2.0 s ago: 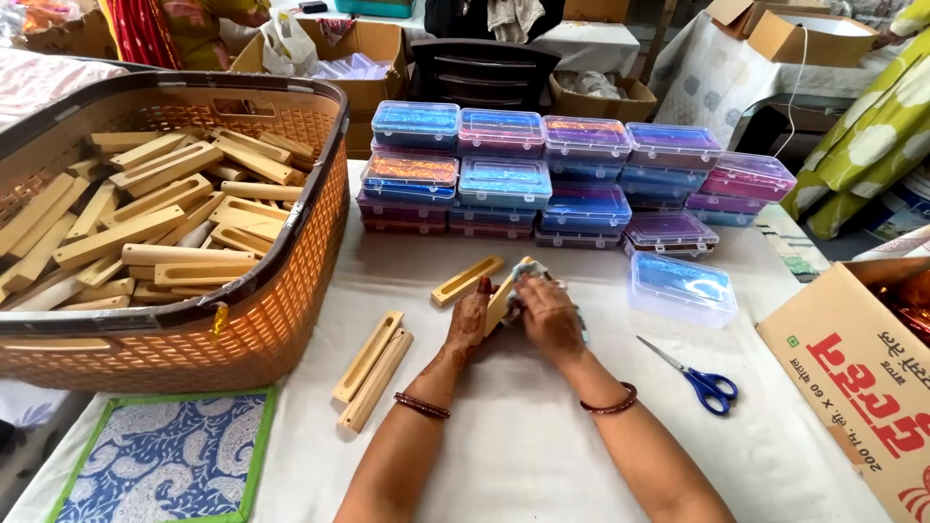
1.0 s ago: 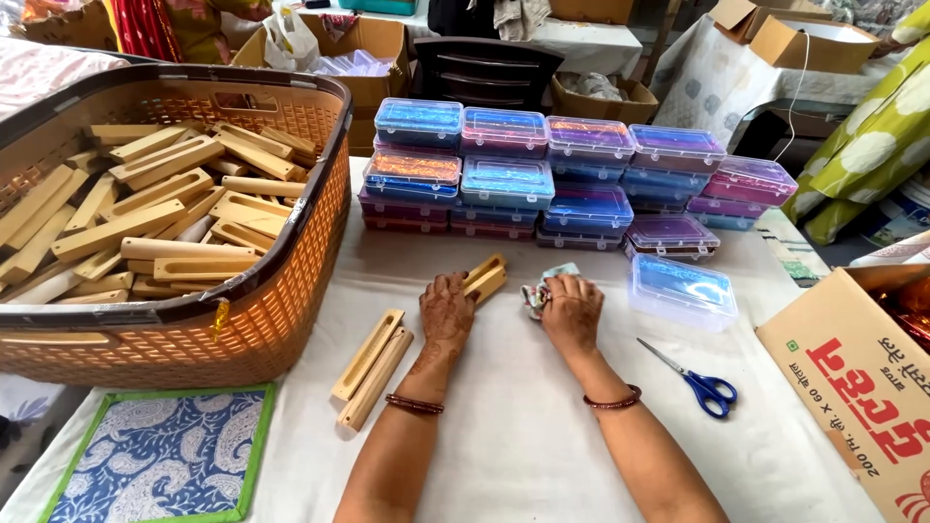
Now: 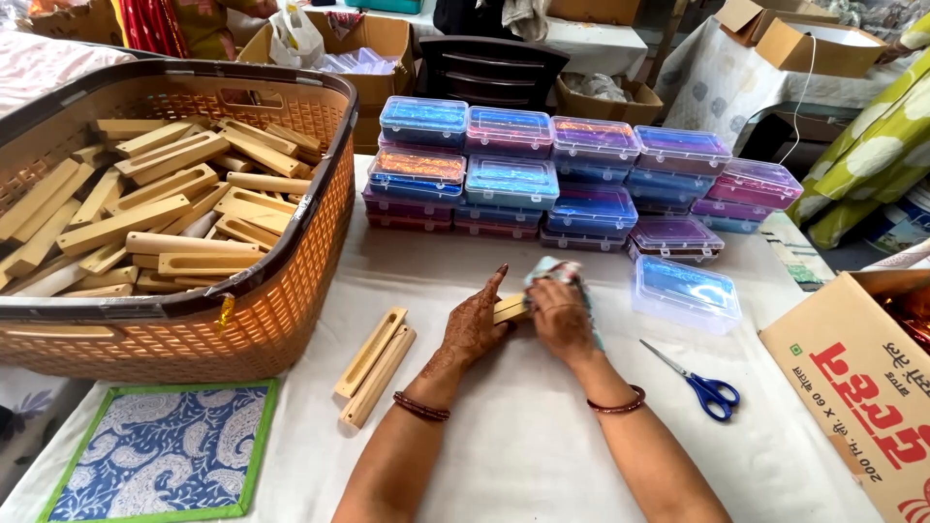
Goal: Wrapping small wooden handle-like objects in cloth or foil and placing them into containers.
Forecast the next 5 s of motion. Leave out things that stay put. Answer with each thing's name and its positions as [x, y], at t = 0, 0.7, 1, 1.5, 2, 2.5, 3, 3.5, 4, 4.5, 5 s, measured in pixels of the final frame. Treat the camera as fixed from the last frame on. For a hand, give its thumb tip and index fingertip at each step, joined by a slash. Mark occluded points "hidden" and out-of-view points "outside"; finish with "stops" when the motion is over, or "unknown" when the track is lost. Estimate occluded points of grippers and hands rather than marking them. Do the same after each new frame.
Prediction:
patterned light blue cloth: [559, 283] [565, 272] [564, 307] [568, 310] [576, 301] [579, 293] [567, 304] [564, 309] [574, 290] [569, 290] [572, 306]
right hand: [534, 301]/[530, 287] [545, 287]/[549, 276] [503, 314]/[506, 300] [504, 315]/[502, 300] [524, 301]/[530, 296] [541, 293]/[546, 286] [518, 315]/[513, 306] [506, 322]/[503, 305] [546, 292]/[550, 288] [543, 292]/[547, 286] [512, 311]/[511, 302]

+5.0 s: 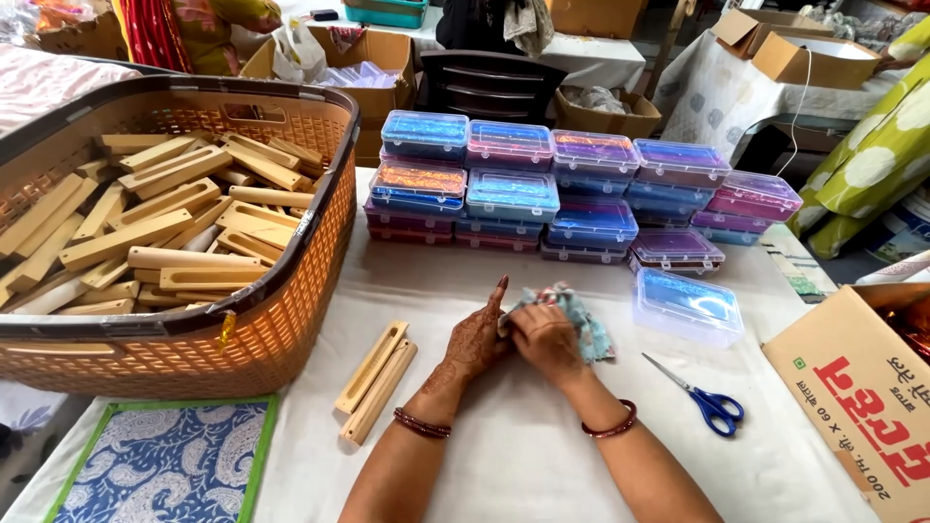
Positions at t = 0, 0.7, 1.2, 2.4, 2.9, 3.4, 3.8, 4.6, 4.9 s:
slotted wooden holder: [520, 324] [517, 327] hidden hidden [527, 337] [519, 332] [520, 338] [523, 310] [525, 298]
slotted wooden holder: [517, 318] [514, 321] hidden hidden [524, 328] [516, 324] [517, 332] [520, 304] [521, 292]
left hand: [508, 343]/[500, 276] [514, 349]/[503, 280] [501, 352]/[502, 283] [509, 354]/[507, 288] [520, 356]/[511, 310] [508, 348]/[503, 293] [512, 357]/[507, 291] [521, 342]/[532, 303] [510, 308]/[511, 287]
right hand: [512, 323]/[512, 314] [522, 324]/[527, 315] [508, 340]/[509, 328] [528, 339]/[522, 330] [551, 319]/[557, 312] [520, 326]/[528, 306] [524, 330]/[529, 310] [549, 338]/[542, 319] [571, 322]/[571, 297]

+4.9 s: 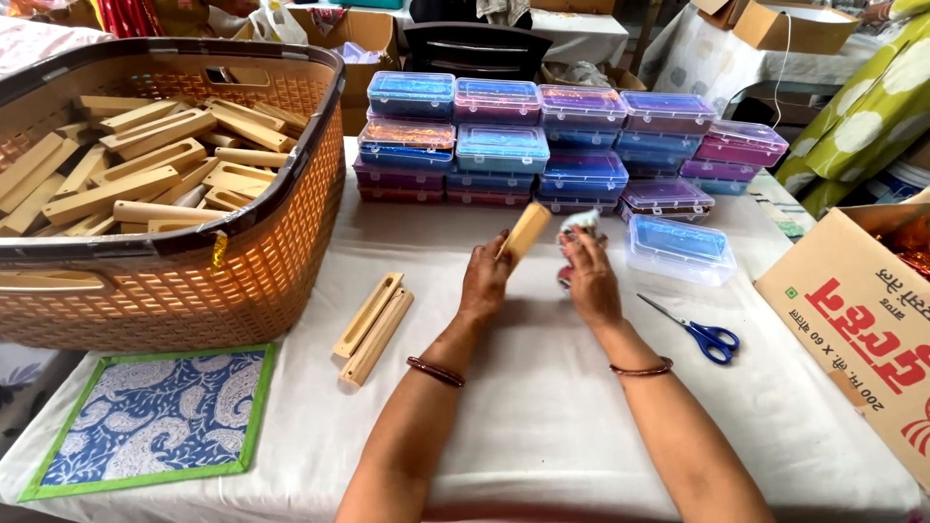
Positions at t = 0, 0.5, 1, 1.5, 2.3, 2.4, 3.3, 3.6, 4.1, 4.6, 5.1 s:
patterned light blue cloth: [577, 240] [576, 257] [562, 251] [544, 267] [520, 265] [533, 260] [545, 272] [564, 255] [563, 274] [546, 274] [564, 262]
slotted wooden holder: [520, 240] [537, 268] [529, 288] [538, 257] [520, 246] [526, 261] [524, 293] [534, 280] [526, 287] [514, 286] [526, 283]
slotted wooden holder: [516, 234] [531, 260] [525, 282] [532, 251] [514, 242] [521, 255] [520, 288] [531, 273] [524, 275] [512, 275] [525, 274]
left hand: [505, 248]/[506, 231] [513, 261]/[523, 257] [521, 271]/[534, 274] [509, 255]/[527, 258] [508, 255]/[519, 259] [504, 255]/[521, 261] [518, 275]/[530, 280] [529, 292]/[527, 271] [508, 301]/[495, 274] stops
right hand: [568, 260]/[566, 233] [583, 250]/[581, 218] [535, 276]/[538, 243] [517, 296]/[505, 274] [501, 303]/[495, 289] [509, 297]/[510, 267] [546, 260]/[556, 235] [566, 255]/[564, 239] [575, 265]/[570, 249] [532, 290]/[536, 260] [574, 284]/[560, 259]

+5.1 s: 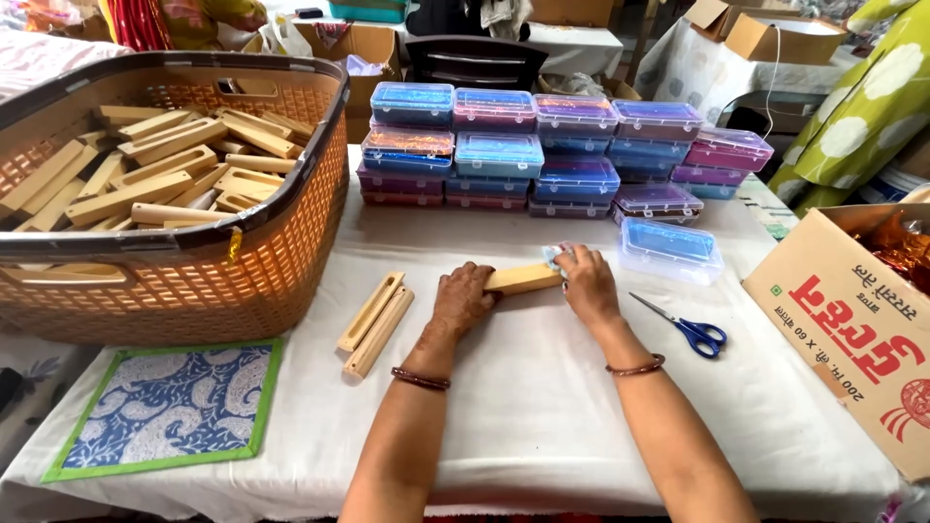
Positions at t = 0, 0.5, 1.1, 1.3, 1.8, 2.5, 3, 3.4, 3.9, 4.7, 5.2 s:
patterned light blue cloth: [559, 260] [520, 272] [501, 272] [543, 266] [495, 276] [492, 274] [539, 253] [538, 266] [510, 267] [537, 267] [504, 272]
right hand: [569, 282]/[556, 257] [526, 292]/[525, 263] [512, 299]/[502, 271] [551, 280]/[546, 261] [508, 306]/[497, 281] [499, 311]/[495, 276] [549, 269]/[545, 251] [544, 281]/[540, 260] [522, 292]/[507, 275] [543, 287]/[537, 264] [504, 302]/[497, 269]

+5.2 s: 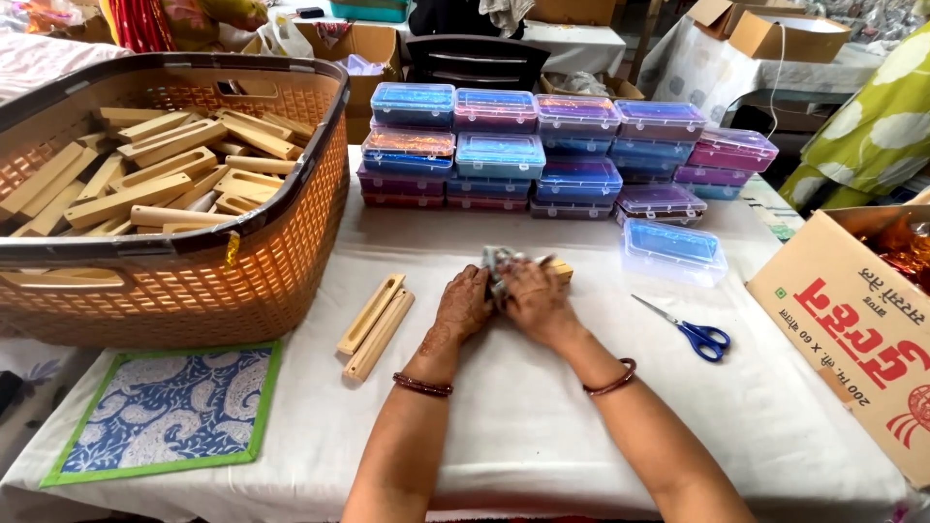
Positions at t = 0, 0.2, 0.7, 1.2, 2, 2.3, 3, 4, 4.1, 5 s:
patterned light blue cloth: [503, 270] [541, 260] [507, 270] [534, 254] [550, 246] [496, 247] [473, 297] [531, 253] [567, 233] [578, 244]
slotted wooden holder: [535, 279] [522, 281] [537, 280] [514, 283] [521, 272] [521, 247] [501, 253] [519, 298] [526, 292] [524, 288]
slotted wooden holder: [532, 270] [519, 273] [535, 271] [511, 276] [517, 266] [515, 241] [495, 249] [515, 292] [522, 285] [521, 278]
left hand: [490, 302]/[488, 274] [499, 299]/[493, 269] [488, 294]/[481, 238] [511, 300]/[489, 240] [512, 285]/[509, 264] [489, 255]/[510, 258] [482, 256]/[500, 260] [510, 279]/[523, 281] [512, 280]/[524, 284] [504, 309]/[497, 264]
right hand: [503, 300]/[496, 267] [544, 284]/[544, 254] [507, 302]/[497, 271] [532, 292]/[531, 261] [554, 269]/[545, 251] [493, 302]/[487, 272] [478, 326]/[474, 302] [509, 283]/[518, 259] [540, 266]/[554, 241] [570, 274]/[566, 251]

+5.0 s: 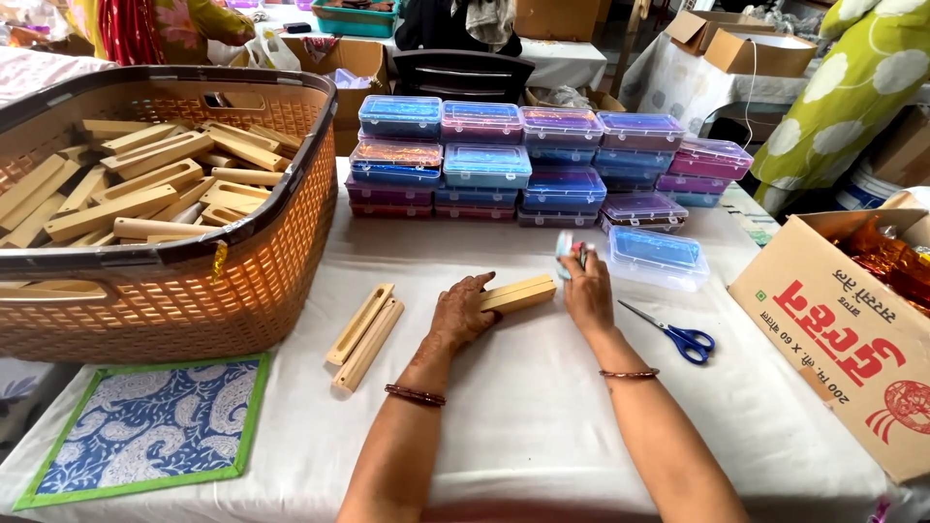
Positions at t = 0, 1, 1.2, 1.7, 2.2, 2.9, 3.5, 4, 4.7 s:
patterned light blue cloth: [571, 254] [491, 290] [500, 287] [490, 274] [542, 262] [544, 267] [529, 250] [580, 259] [594, 264]
slotted wooden holder: [519, 298] [524, 296] [520, 296] [528, 295] [510, 298] [519, 296] [543, 279] [523, 289] [525, 291]
slotted wooden holder: [516, 288] [522, 286] [518, 285] [525, 285] [507, 291] [516, 287] [538, 272] [520, 279] [520, 283]
left hand: [499, 319]/[491, 274] [490, 314]/[463, 242] [496, 321]/[463, 243] [488, 310]/[469, 248] [497, 317]/[471, 242] [498, 315]/[500, 265] [511, 281]/[527, 286] [506, 300]/[512, 277] [508, 309]/[513, 284]
right hand: [564, 283]/[560, 261] [489, 320]/[478, 302] [515, 303]/[508, 303] [495, 297]/[491, 277] [528, 279]/[535, 259] [544, 299]/[547, 291] [503, 307]/[502, 271] [601, 245]/[632, 210] [885, 248]/outside

